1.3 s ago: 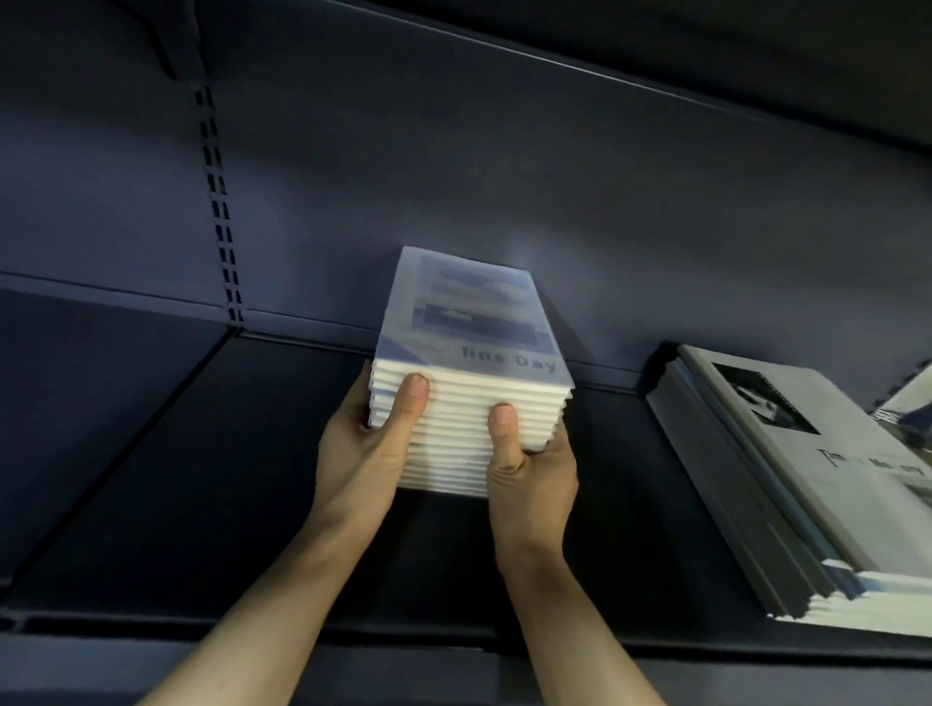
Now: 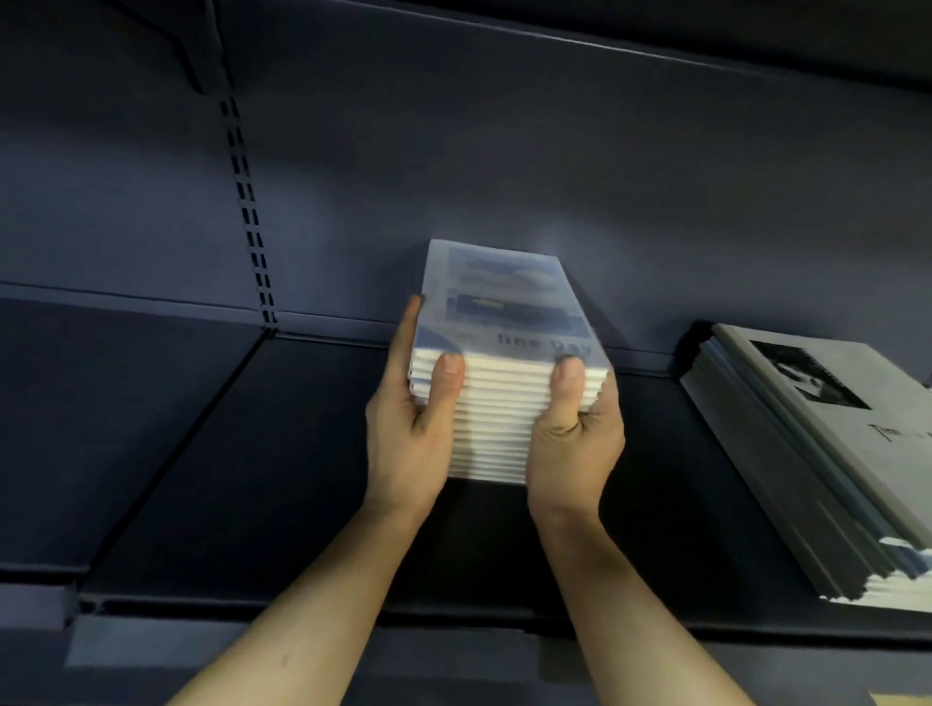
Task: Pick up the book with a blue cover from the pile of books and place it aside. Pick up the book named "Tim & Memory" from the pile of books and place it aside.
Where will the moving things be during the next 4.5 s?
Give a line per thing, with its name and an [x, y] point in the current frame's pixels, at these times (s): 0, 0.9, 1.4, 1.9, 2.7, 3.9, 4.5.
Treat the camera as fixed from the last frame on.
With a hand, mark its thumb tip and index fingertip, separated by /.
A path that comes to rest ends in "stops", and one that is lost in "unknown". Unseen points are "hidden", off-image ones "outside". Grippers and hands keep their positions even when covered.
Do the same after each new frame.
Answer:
stack of white "Time & Memory" books: [830, 451] [830, 451] [830, 451] [830, 451] [830, 446] [817, 422] [828, 422]
left hand: [456, 353]/[410, 300] [470, 471]/[440, 371] [473, 502]/[398, 374] [765, 573]/[705, 435] outside/[905, 450] outside/[791, 407] outside/[794, 417]
right hand: [570, 356]/[575, 339] [480, 478]/[554, 397] [525, 478]/[620, 410] [826, 527]/[808, 424] outside outside outside

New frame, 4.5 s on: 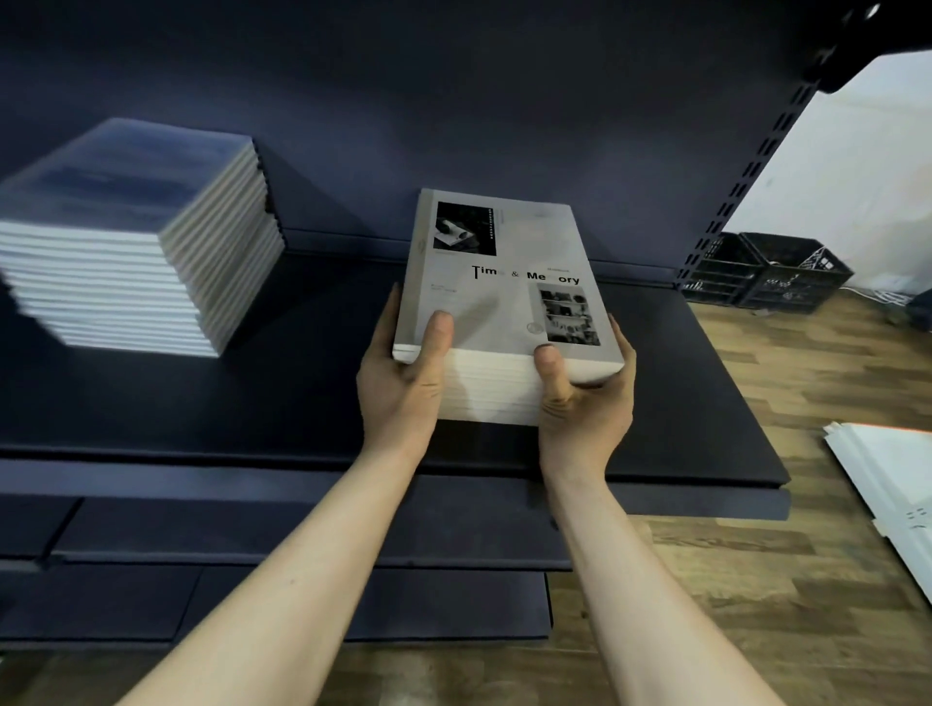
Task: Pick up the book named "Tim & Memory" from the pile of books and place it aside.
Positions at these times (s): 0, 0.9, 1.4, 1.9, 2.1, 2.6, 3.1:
left hand: [455, 319]/[404, 286] [438, 403]/[400, 316] [368, 310]/[383, 264] [422, 269]/[419, 262] [399, 280]/[404, 264] outside outside/[30, 204]
right hand: [540, 348]/[598, 321] [393, 360]/[437, 309] [395, 329]/[421, 290] [403, 359]/[439, 306] [400, 356]/[431, 289] [7, 273]/[66, 174] outside

